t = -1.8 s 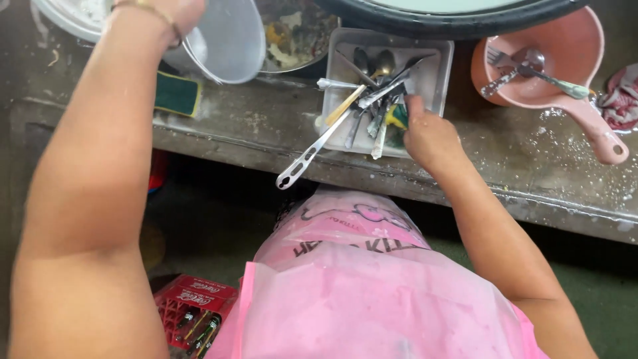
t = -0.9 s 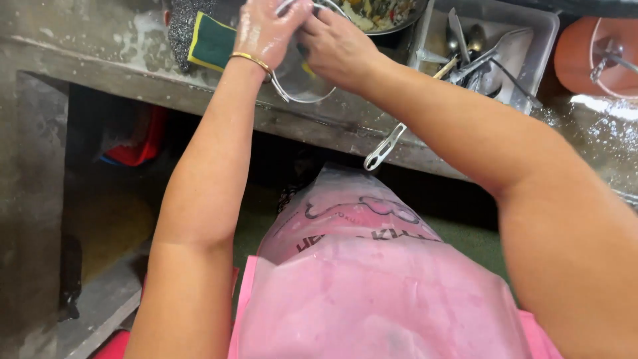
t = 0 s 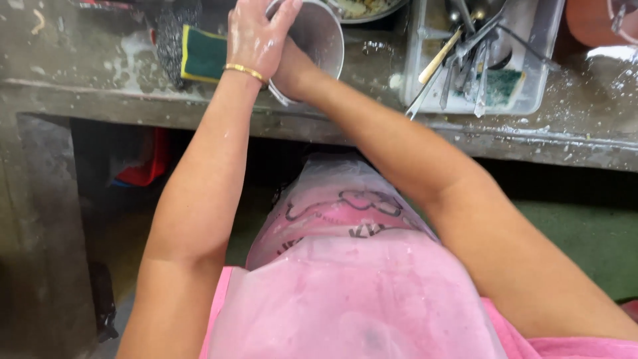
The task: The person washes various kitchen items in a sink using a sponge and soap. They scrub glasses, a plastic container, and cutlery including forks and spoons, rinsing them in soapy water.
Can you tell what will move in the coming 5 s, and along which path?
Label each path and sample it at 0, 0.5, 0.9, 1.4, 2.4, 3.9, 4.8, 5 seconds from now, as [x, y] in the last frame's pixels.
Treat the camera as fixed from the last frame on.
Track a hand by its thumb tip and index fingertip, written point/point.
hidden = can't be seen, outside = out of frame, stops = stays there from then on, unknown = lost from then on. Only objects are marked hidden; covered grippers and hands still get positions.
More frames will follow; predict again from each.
small metal pail with wire handle: [307, 48] [283, 30] outside outside outside stops
soapy yellow and green sponge: [403, 44] [480, 25] [537, 45] [537, 45] [537, 45] outside outside outside
large steel serving spoon: hidden hidden hidden hidden hidden [506, 44] [533, 36] [583, 28]
left hand: outside/[288, 8] [245, 27]/outside outside outside [442, 37]/[454, 30] [514, 32]/[517, 34] [536, 50]/[519, 69] [571, 48]/[547, 71]
right hand: [265, 64]/[266, 70] [501, 37]/[507, 34] [562, 57]/[600, 9] unknown

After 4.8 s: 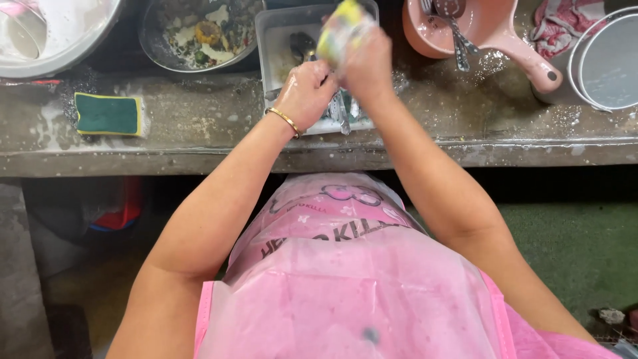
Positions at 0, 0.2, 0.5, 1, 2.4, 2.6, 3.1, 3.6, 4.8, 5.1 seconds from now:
soapy yellow and green sponge: [344, 30] [363, 21] [363, 69] [480, 92] [394, 53] [422, 59] [374, 44] [393, 45] [476, 39] [366, 54]
large steel serving spoon: [329, 65] [352, 55] [349, 19] [471, 17] hidden hidden hidden hidden hidden hidden
steel fork: hidden hidden hidden hidden hidden hidden [360, 64] [366, 79] [440, 5] [436, 7]
steel spoon: hidden hidden hidden hidden hidden hidden hidden hidden [326, 65] [343, 71]
left hand: [339, 76]/[327, 94] [353, 72]/[338, 93] [354, 31]/[363, 16] [372, 66]/[385, 62] [351, 81]/[351, 39] [345, 80]/[351, 38] [359, 65]/[368, 70] [358, 86]/[350, 105] [316, 73]/[316, 84] [340, 84]/[349, 92]
right hand: [340, 30]/[331, 30] [361, 13]/[358, 11] [372, 43]/[356, 54] [488, 76]/[487, 75] [405, 16]/[401, 37] [434, 23]/[424, 39] [365, 25]/[367, 24] [409, 14]/[385, 21] [463, 30]/[478, 34] [341, 62]/[357, 30]

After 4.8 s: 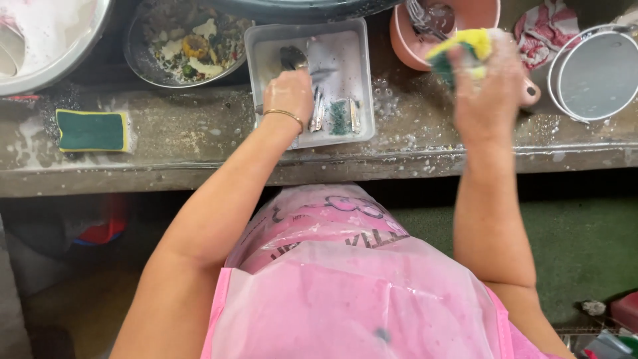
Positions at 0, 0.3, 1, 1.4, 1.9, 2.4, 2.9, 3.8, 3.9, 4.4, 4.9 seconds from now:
soapy yellow and green sponge: [459, 54] [353, 69] [373, 82] [369, 98] [457, 66] [370, 82] [339, 88] [371, 80] [363, 91] [429, 129] [443, 86]
steel spoon: [314, 77] [331, 85] [374, 41] [345, 51] [436, 29] hidden hidden hidden hidden hidden hidden
steel fork: hidden hidden hidden hidden hidden [311, 82] [347, 57] [341, 82] [341, 98] [396, 70] [462, 37]
left hand: [304, 84]/[304, 95] [328, 97]/[338, 105] [357, 67]/[356, 90] [343, 46]/[353, 60] [321, 104]/[317, 84] [270, 90]/[283, 86] [315, 101]/[318, 100] [337, 95]/[341, 110] [344, 95]/[353, 103] [324, 54]/[336, 72] [301, 86]/[305, 84]
right hand: [446, 45]/[461, 49] [329, 78]/[344, 46] [376, 64]/[358, 56] [356, 91]/[359, 96] [453, 63]/[461, 45] [362, 83]/[360, 61] [331, 70]/[328, 58] [383, 55]/[364, 53] [361, 76]/[355, 74] [418, 122]/[421, 125] [435, 79]/[438, 71]

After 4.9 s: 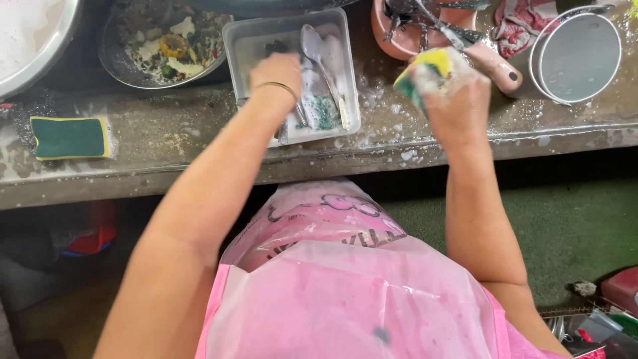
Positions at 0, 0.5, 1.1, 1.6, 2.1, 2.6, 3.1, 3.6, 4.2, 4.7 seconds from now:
soapy yellow and green sponge: [423, 76] [332, 49] [358, 55] [402, 48] [379, 71] [469, 102] [407, 76] [377, 44] [363, 62] [393, 142]
steel fork: hidden [293, 62] [328, 76] [360, 92] [377, 28] [446, 31] [422, 16] stops
steel spoon: [321, 65] hidden hidden hidden hidden hidden hidden [343, 88] [377, 27] hidden
left hand: [284, 82]/[288, 80] [273, 85]/[281, 87] [306, 95]/[307, 103] [348, 102]/[338, 122] [340, 71]/[345, 69] [302, 65]/[305, 65] [269, 81]/[275, 83] [319, 101]/[321, 126] [327, 73]/[330, 74] [315, 57]/[325, 79]
right hand: [414, 68]/[417, 60] [332, 44]/[325, 7] [371, 32]/[366, 30] [407, 14]/[397, 18] [373, 51]/[364, 61] [466, 87]/[470, 85] [397, 62]/[400, 68] [382, 1]/[370, 23] [369, 35]/[355, 39] [386, 131]/[378, 131]

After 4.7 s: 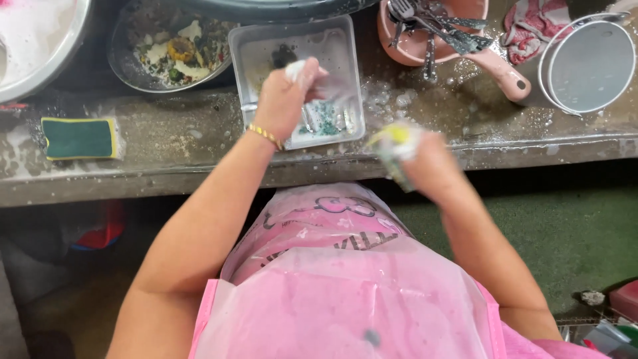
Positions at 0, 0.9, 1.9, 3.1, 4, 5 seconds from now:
soapy yellow and green sponge: [396, 150] [368, 81] [376, 63] [387, 124] [412, 83] [389, 53]
steel spoon: hidden [339, 78] [346, 76] [362, 93] hidden hidden
small steel teaspoon: hidden hidden hidden hidden [339, 66] [353, 83]
left hand: [318, 64]/[328, 86] [326, 100]/[330, 102] [339, 86]/[345, 93] [363, 95]/[368, 89] [315, 87]/[325, 102] [337, 107]/[343, 111]
right hand: [388, 139]/[380, 138] [360, 64]/[368, 71] [357, 60]/[396, 30] [381, 117]/[384, 117] [399, 66]/[404, 71] [385, 34]/[374, 27]

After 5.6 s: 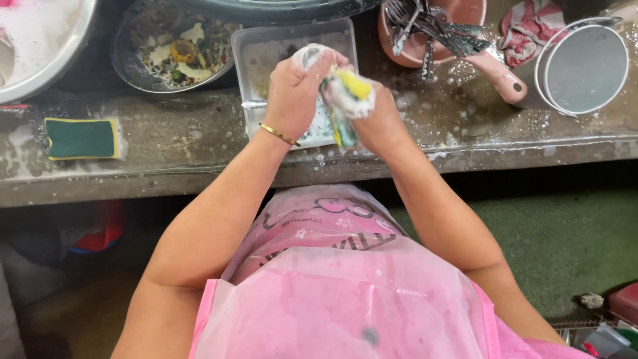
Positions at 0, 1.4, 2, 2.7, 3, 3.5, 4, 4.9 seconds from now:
soapy yellow and green sponge: [346, 102] [354, 77] [379, 80] [458, 79] [432, 97] [359, 74] [371, 75] [370, 79]
small steel teaspoon: [315, 60] [413, 38] stops
gold-colored spoon: hidden [356, 52] [391, 43] [437, 34] [438, 37] [434, 33] stops
steel fork: hidden hidden hidden hidden [313, 59] [356, 46] [337, 59] [352, 31]
left hand: [333, 55]/[348, 66] [344, 91]/[347, 100] [342, 87]/[338, 81] [314, 90]/[296, 83] [303, 81]/[307, 86] [339, 86]/[346, 91] [328, 78]/[335, 94] [337, 68]/[345, 68]
right hand: [337, 90]/[334, 103] [406, 23]/[384, 26] [352, 62]/[342, 69] [458, 76]/[455, 63] [427, 85]/[424, 84] [352, 48]/[346, 37] [384, 50]/[374, 13] [355, 64]/[346, 64]

